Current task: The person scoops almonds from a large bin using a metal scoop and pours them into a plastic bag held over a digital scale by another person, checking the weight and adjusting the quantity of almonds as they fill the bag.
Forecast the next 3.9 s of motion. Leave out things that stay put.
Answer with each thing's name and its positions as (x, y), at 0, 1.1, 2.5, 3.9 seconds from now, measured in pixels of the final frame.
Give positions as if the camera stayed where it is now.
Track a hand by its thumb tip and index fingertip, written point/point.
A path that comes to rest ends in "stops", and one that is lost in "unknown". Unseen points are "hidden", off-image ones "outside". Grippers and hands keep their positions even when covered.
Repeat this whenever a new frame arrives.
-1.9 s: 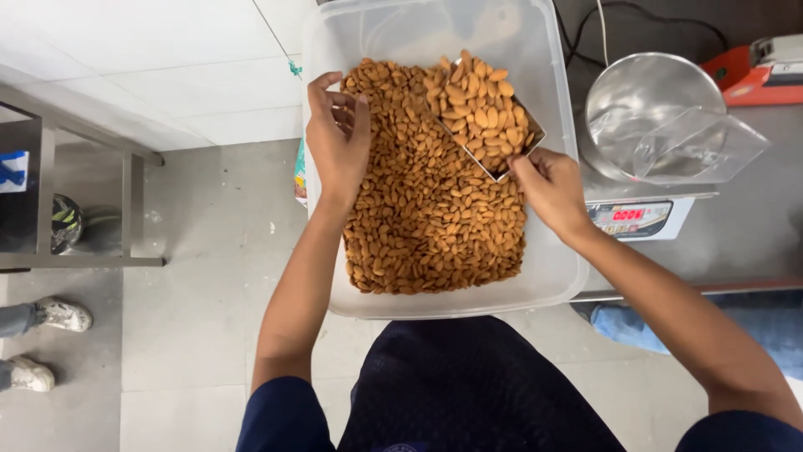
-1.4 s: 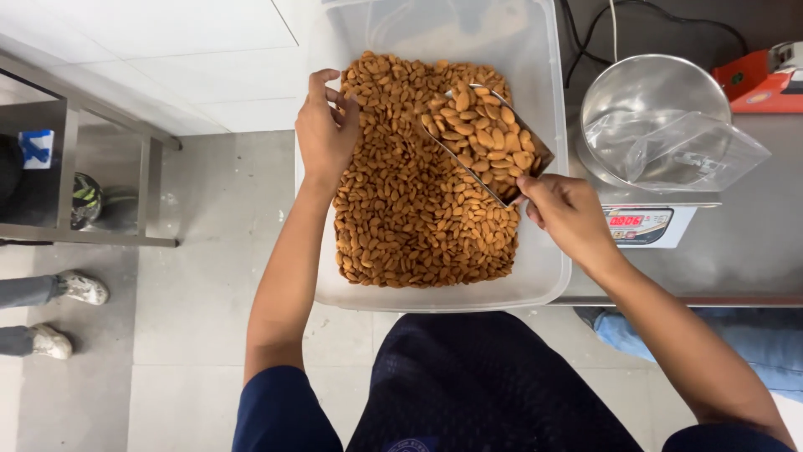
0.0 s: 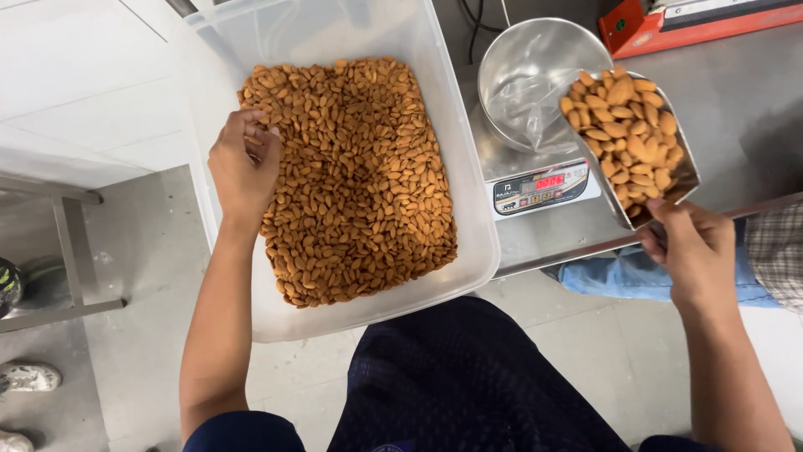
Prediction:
metal scoop: (631, 147) (646, 169) (655, 163) (666, 161)
right hand: (658, 201)/(648, 225) (681, 209)/(673, 233) (694, 196)/(689, 238) (706, 194)/(701, 236)

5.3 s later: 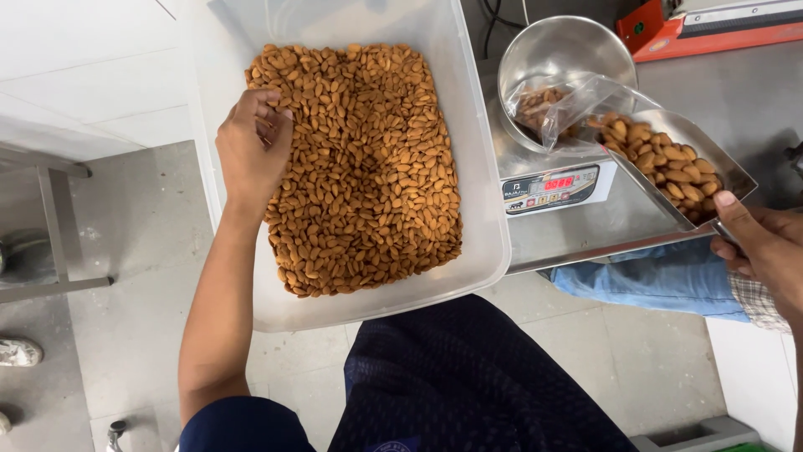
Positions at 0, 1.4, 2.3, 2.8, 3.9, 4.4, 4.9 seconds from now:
metal scoop: (680, 166) (688, 163) (648, 170) (626, 174) (376, 192) (373, 173) (384, 134)
left hand: (285, 115)/(278, 98) (288, 120)/(279, 106) (290, 117)/(281, 103) (283, 114)/(272, 100) (260, 97)/(236, 73) stops

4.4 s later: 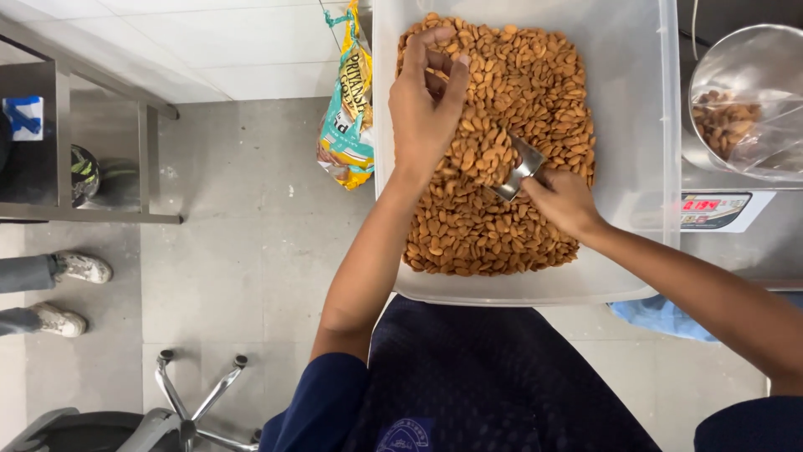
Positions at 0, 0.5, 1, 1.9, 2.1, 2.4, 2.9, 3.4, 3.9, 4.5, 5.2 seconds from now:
metal scoop: (504, 164) (556, 126) (621, 153) outside outside outside outside outside outside stops
left hand: (462, 62)/(445, 34) (462, 63)/(447, 35) (473, 63)/(461, 38) (478, 64)/(469, 44) stops
right hand: (525, 181)/(534, 199) (587, 166)/(592, 196) (664, 195)/(670, 230) outside outside outside outside outside outside outside outside

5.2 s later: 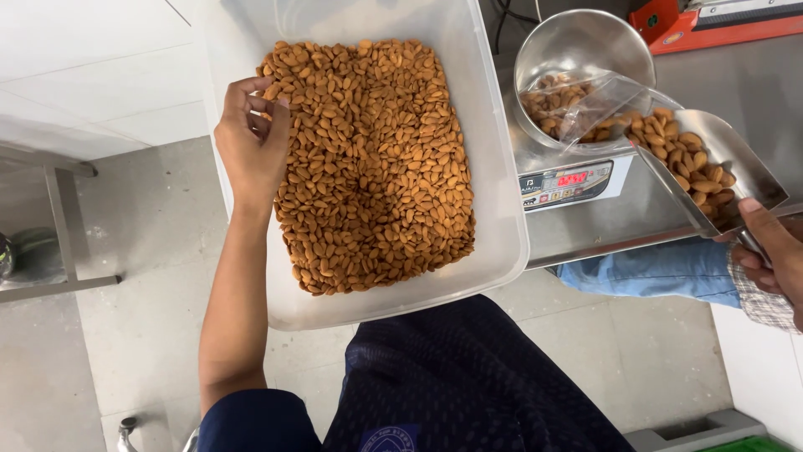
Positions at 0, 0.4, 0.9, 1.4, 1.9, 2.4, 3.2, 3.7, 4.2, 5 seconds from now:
metal scoop: (709, 172) (713, 171) (714, 169) (711, 170) (709, 167) (715, 163) (711, 160) (676, 159) (639, 159) (407, 184)
right hand: (744, 204)/(729, 247) (749, 204)/(727, 247) (749, 198)/(731, 245) (751, 196)/(731, 242) (745, 191)/(735, 238) (752, 187)/(737, 234) (747, 182)/(745, 214) unknown

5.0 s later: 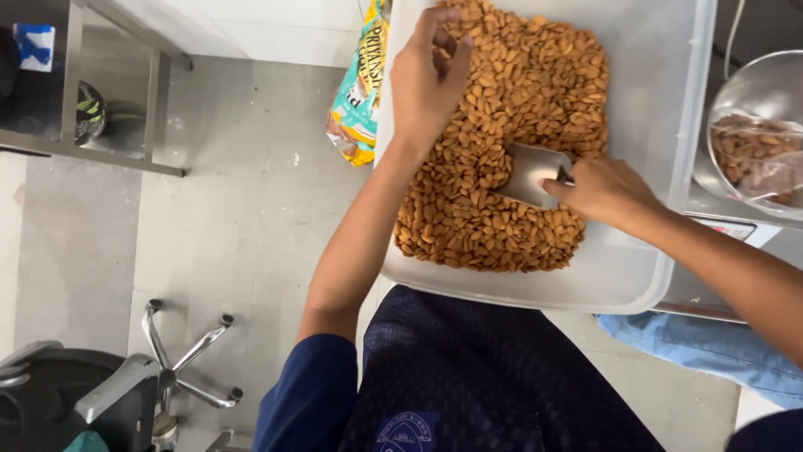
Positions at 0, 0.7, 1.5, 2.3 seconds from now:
metal scoop: (532, 176) (488, 147) (628, 151) outside
right hand: (545, 185)/(579, 191) (516, 173)/(516, 189) (662, 206)/(667, 237) outside

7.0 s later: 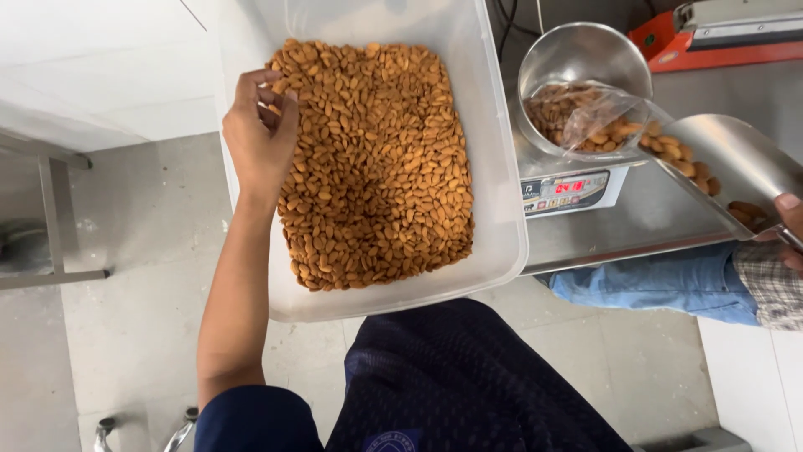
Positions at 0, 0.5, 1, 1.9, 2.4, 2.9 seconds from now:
clear plastic bag: (592, 118) (592, 118) (592, 118) (592, 118) (602, 108) (622, 72)
left hand: (289, 95)/(277, 78) (293, 99)/(278, 80) (300, 103)/(289, 84) (471, 144)/(469, 146) (581, 134)/(569, 138) (576, 56)/(575, 55)

